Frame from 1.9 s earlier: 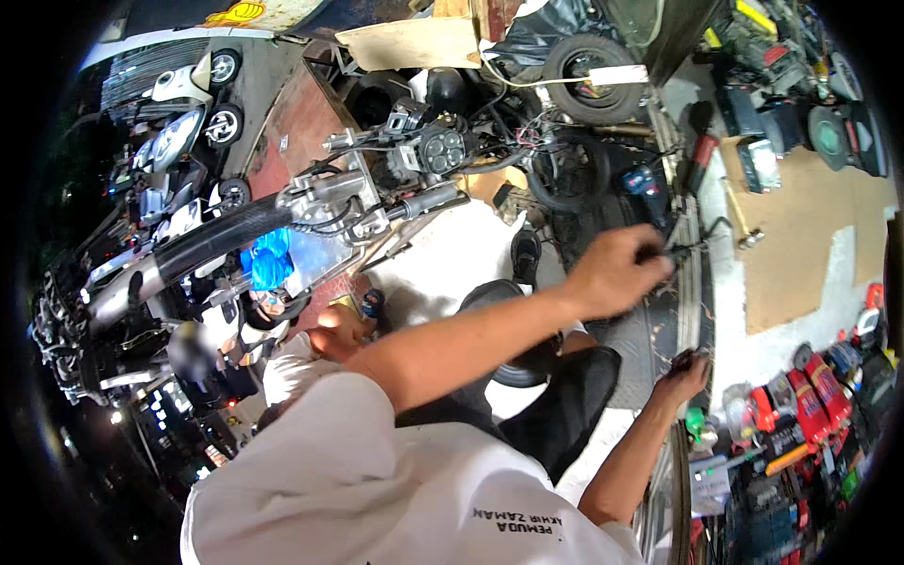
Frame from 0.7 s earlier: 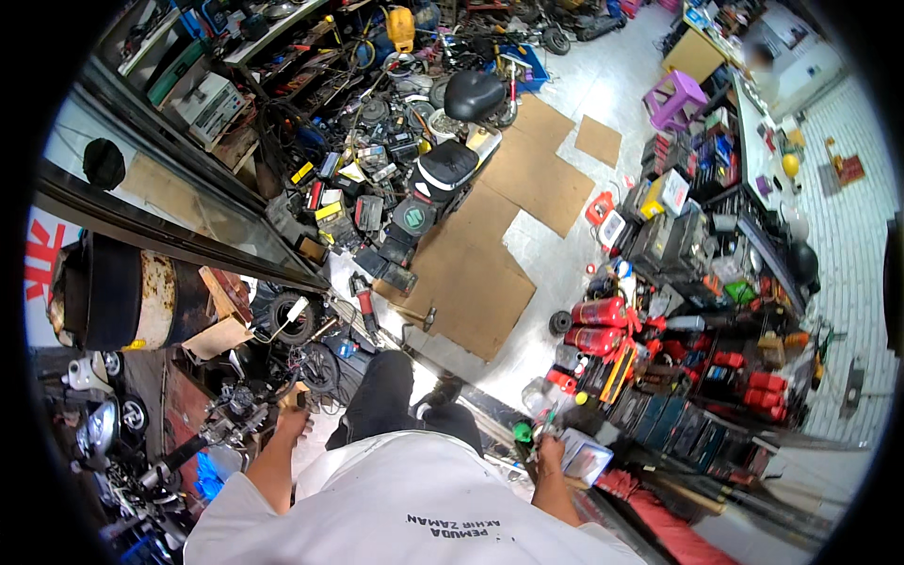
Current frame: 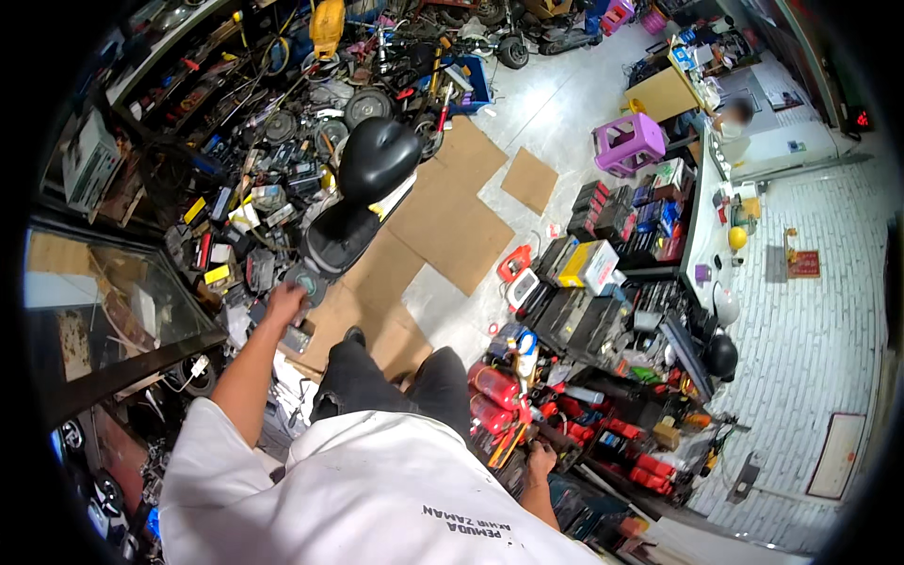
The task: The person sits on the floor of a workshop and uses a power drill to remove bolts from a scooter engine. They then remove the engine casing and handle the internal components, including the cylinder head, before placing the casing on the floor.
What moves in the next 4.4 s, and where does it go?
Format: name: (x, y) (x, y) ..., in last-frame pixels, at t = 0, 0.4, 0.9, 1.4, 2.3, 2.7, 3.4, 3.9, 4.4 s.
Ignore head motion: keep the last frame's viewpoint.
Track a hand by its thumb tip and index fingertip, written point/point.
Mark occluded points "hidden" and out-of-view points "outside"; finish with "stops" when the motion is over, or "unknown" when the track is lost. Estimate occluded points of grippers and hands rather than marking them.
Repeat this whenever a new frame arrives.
small dark hex key: hidden hidden (515, 94) (416, 96) (406, 93) (403, 94) (398, 102) stops
left hand: (302, 295)/(304, 299) (375, 195)/(371, 197) (470, 130)/(467, 134) (375, 163)/(373, 167) (356, 167)/(353, 167) (359, 167)/(352, 168) (391, 110)/(391, 107) stops
right hand: (535, 442)/(531, 444) (577, 287)/(578, 293) (511, 99)/(513, 101) (415, 99)/(414, 98) (409, 89)/(407, 92) (404, 92)/(403, 94) (402, 101)/(402, 98) stops

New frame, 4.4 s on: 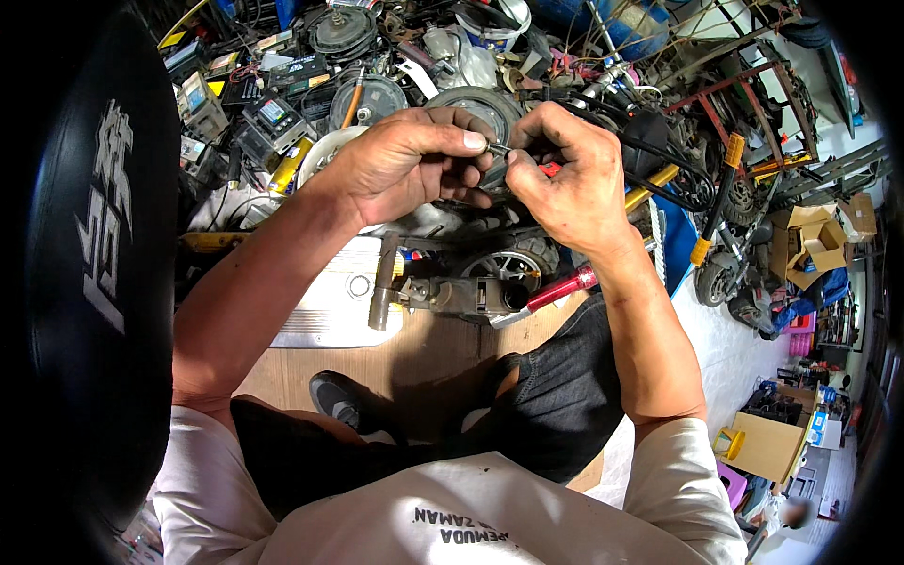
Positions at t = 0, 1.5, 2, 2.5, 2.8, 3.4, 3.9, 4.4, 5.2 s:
small dark hex key: (506, 150) (410, 130) (282, 123) (270, 132) (285, 134) (296, 121) (294, 102) hidden hidden
small metal bolt: hidden hidden hidden hidden (363, 153) (302, 97) (302, 100) hidden hidden
left hand: (474, 135)/(486, 142) (401, 112)/(426, 124) (276, 98)/(304, 99) (268, 104)/(287, 105) (288, 105)/(307, 102) (281, 89)/(308, 86) (283, 88)/(307, 86) (276, 106)/(301, 102) (389, 165)/(404, 163)
right hand: (520, 157)/(530, 148) (425, 147)/(441, 129) (362, 210)/(373, 206) (355, 215)/(361, 210) (352, 162)/(361, 155) (302, 92)/(321, 68) (322, 92)/(316, 72) (311, 105)/(291, 82) (411, 77)/(409, 44)

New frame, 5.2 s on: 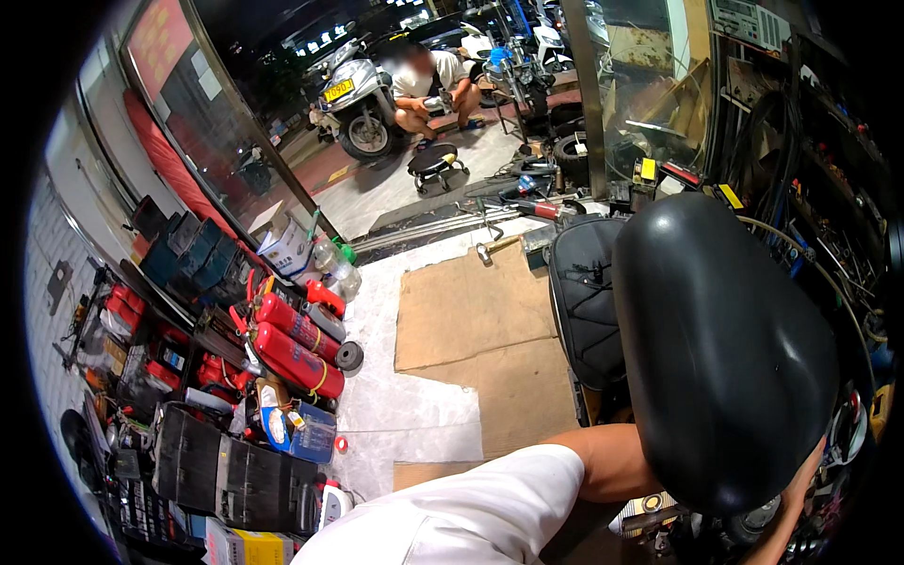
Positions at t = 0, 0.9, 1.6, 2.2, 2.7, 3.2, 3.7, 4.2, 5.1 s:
left hand: (750, 485)/(751, 491) (678, 517)/(686, 510) (219, 544)/(220, 542) (240, 458)/(244, 465) (226, 300)/(224, 318) (246, 273)/(246, 284) (286, 239)/(289, 248) (314, 151)/(317, 160) (293, 198)/(295, 197)
right hand: (797, 445)/(815, 423) (753, 555)/(769, 519) (761, 467)/(765, 402) (527, 255)/(562, 257) (545, 281)/(573, 292) (516, 133)/(522, 136) (453, 92)/(452, 90) (454, 91)/(463, 94) (421, 93)/(424, 94)

